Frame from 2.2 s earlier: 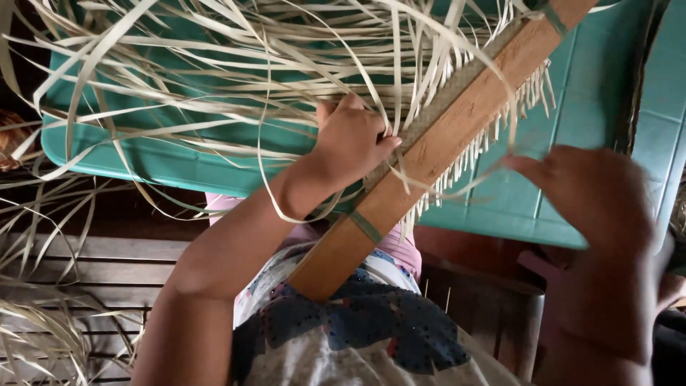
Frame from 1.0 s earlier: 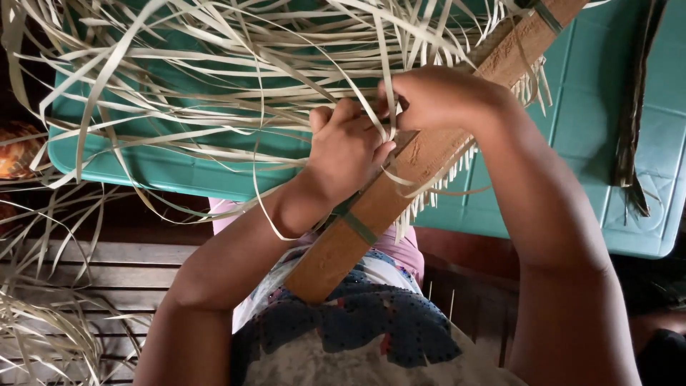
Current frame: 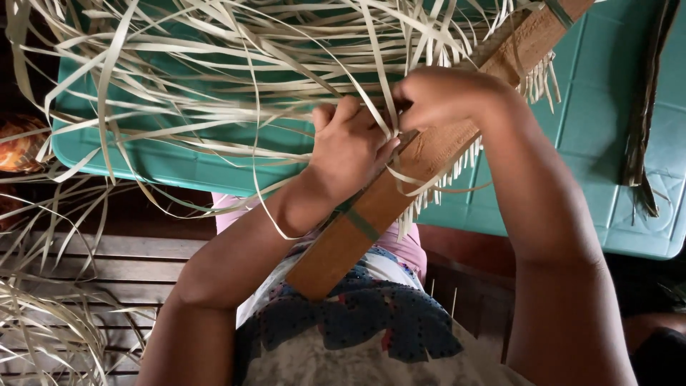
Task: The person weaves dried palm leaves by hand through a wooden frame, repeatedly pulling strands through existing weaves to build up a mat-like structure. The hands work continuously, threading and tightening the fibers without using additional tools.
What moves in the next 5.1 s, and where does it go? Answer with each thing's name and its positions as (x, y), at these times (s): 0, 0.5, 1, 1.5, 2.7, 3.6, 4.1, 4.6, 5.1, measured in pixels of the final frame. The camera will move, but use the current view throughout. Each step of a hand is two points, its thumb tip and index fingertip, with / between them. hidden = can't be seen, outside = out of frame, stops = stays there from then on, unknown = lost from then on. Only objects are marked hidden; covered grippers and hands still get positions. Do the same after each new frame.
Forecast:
wooden slat weaving frame: (445, 137) (441, 143) (439, 152) (425, 165) (469, 111) (438, 147) stops
palm leaf weave with long loose strands: (309, 73) (311, 74) (313, 74) (310, 67) (315, 56) (307, 65) (310, 68) stops
left hand: (394, 137)/(385, 129) (394, 140)/(379, 140) (388, 140)/(373, 144) (388, 129)/(377, 112) (368, 141)/(357, 149) (376, 132)/(374, 137) (374, 135)/(370, 140) (372, 139)/(371, 143) (374, 135)/(376, 139)
right hand: (411, 127)/(409, 128) (409, 130)/(415, 138) (404, 141)/(408, 154) (367, 148)/(342, 126) (373, 149)/(367, 143) (366, 131)/(398, 130) (373, 118)/(392, 116) (386, 139)/(408, 143) (385, 141)/(412, 141)

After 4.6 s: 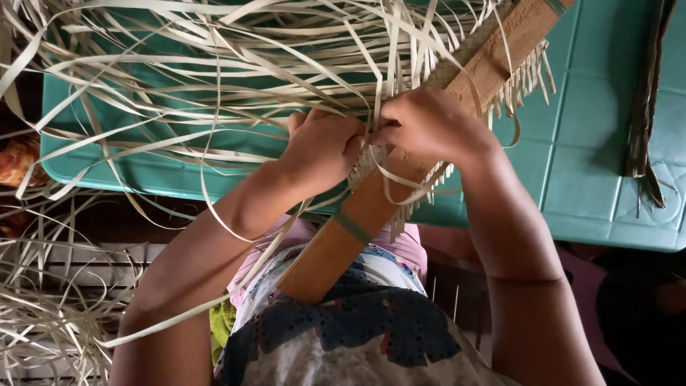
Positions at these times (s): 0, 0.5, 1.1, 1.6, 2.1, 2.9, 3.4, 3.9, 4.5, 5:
palm leaf weave with long loose strands: (295, 70) (291, 74) (287, 76) (285, 75) (286, 77) (287, 88) (283, 81) (288, 78) (281, 80) (275, 82)
left hand: (359, 139)/(360, 143) (361, 135)/(364, 138) (357, 136)/(361, 140) (359, 136)/(362, 138) (371, 133)/(367, 143) (410, 150)/(406, 157) (390, 146)/(391, 148) (390, 145)/(392, 149) (380, 144)/(382, 149) (379, 146)/(379, 143)
right hand: (374, 137)/(397, 141) (372, 140)/(401, 139) (367, 124)/(377, 114) (411, 146)/(405, 127) (416, 131)/(422, 120) (443, 133)/(452, 130) (431, 131)/(433, 122) (431, 129)/(437, 122) (414, 166)/(421, 136) (400, 174)/(412, 137)

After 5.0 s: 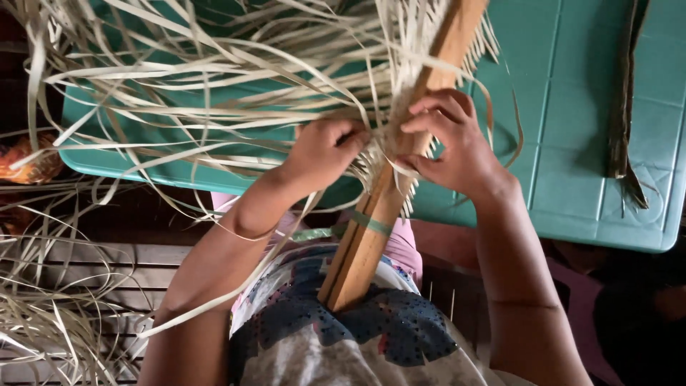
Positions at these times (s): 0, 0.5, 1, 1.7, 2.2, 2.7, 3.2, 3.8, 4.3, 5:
wooden slat weaving frame: (416, 131) (434, 131) (438, 132) (400, 118) (398, 122) (406, 111) (378, 81) (389, 104) (385, 108) (416, 118)
palm leaf weave with long loose strands: (281, 75) (297, 69) (298, 72) (282, 61) (276, 66) (281, 53) (264, 23) (278, 42) (274, 49) (295, 63)
left hand: (374, 137)/(374, 137) (386, 135)/(388, 138) (387, 136)/(389, 142) (370, 123)/(371, 122) (360, 120)/(362, 121) (366, 110)/(368, 114) (358, 70)/(352, 87) (350, 129)/(359, 130) (357, 131)/(355, 145) (379, 140)/(383, 152)
right hand: (394, 163)/(404, 127) (416, 157)/(423, 136) (439, 175)/(414, 140) (396, 139)/(394, 124) (395, 140)/(393, 125) (396, 136)/(395, 125) (387, 94)/(380, 91) (411, 96)/(425, 79) (407, 61)/(430, 42) (436, 95)/(483, 42)

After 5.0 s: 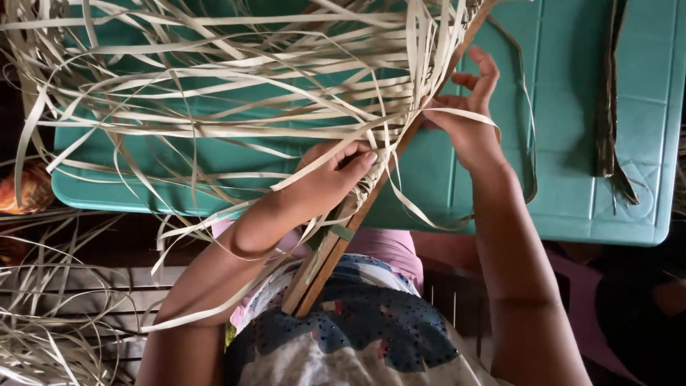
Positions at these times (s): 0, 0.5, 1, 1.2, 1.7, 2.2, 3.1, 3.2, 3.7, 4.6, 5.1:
wooden slat weaving frame: (407, 131) (415, 133) (396, 131) (400, 131) (400, 133) (401, 127) (427, 100) (421, 103) (419, 104) (394, 133) (403, 130)
palm leaf weave with long loose strands: (284, 84) (288, 83) (280, 81) (278, 83) (279, 91) (276, 76) (307, 53) (302, 53) (304, 52) (280, 65) (291, 72)
left hand: (372, 156)/(377, 167) (371, 156)/(376, 167) (350, 141)/(355, 140) (356, 149)/(363, 156) (363, 143)/(360, 159) (353, 142)/(350, 141) (355, 141)/(355, 142) (353, 146)/(356, 145) (360, 143)/(363, 147) (361, 136)/(359, 140) (363, 133)/(365, 142)
right hand: (426, 106)/(468, 53) (397, 155)/(450, 68) (368, 132)/(417, 55) (378, 146)/(418, 64) (413, 155)/(425, 114) (388, 165)/(386, 147) (380, 164)/(384, 150) (381, 158)/(386, 144) (406, 138)/(397, 136) (363, 126)/(369, 115) (365, 148)/(375, 153)

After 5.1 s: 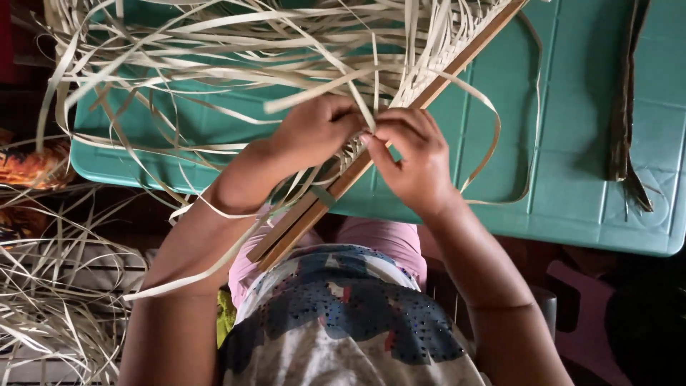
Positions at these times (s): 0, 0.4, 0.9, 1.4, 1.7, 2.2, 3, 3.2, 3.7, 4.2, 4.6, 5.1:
palm leaf weave with long loose strands: (295, 54) (297, 54) (298, 54) (294, 46) (302, 44) (317, 42) (322, 47) (321, 51) (315, 52) (304, 48) (298, 51) (306, 52)
left hand: (363, 118)/(366, 128) (366, 123)/(364, 131) (369, 123)/(372, 122) (370, 122)/(368, 126) (374, 129)/(373, 127) (369, 128)/(362, 129) (379, 124)/(372, 123) (378, 121)/(371, 121) (380, 118)/(375, 119) (355, 104)/(354, 108) (371, 106)/(355, 115) (360, 110)/(348, 120)
right hand: (363, 132)/(373, 136) (369, 181)/(366, 176) (371, 160)/(379, 157) (395, 131)/(387, 134) (391, 114)/(387, 119) (401, 103)/(405, 108) (380, 150)/(385, 148) (440, 158)/(449, 164) (388, 157)/(388, 151) (372, 147)/(378, 132) (389, 111)/(379, 107) (402, 89)/(408, 85)

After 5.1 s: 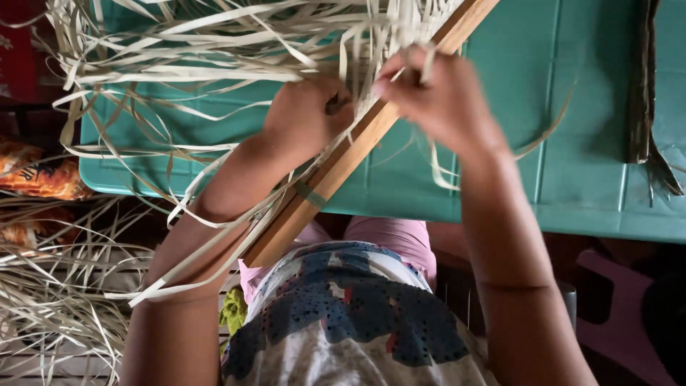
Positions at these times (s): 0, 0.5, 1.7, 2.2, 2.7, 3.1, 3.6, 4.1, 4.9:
wooden slat weaving frame: (384, 113) (382, 113) (385, 106) (388, 121) (398, 112) (400, 111) (409, 101) (405, 119) (400, 119)
palm leaf weave with long loose strands: (281, 51) (279, 54) (265, 56) (257, 71) (263, 60) (275, 70) (271, 55) (250, 54) (278, 68)
left hand: (346, 106)/(334, 116) (353, 101)/(345, 109) (348, 90)/(331, 111) (358, 101)/(342, 119) (355, 109)/(347, 117) (357, 110)/(352, 118) (369, 111)/(356, 118) (376, 114)/(354, 132) (365, 115)/(359, 116)
right hand: (380, 81)/(386, 76) (367, 120)/(372, 111) (534, 124)/(618, 82) (324, 88)/(352, 61) (300, 60)/(297, 10) (430, 217)/(423, 188) (429, 74)/(437, 33) outside (371, 101)/(364, 96)

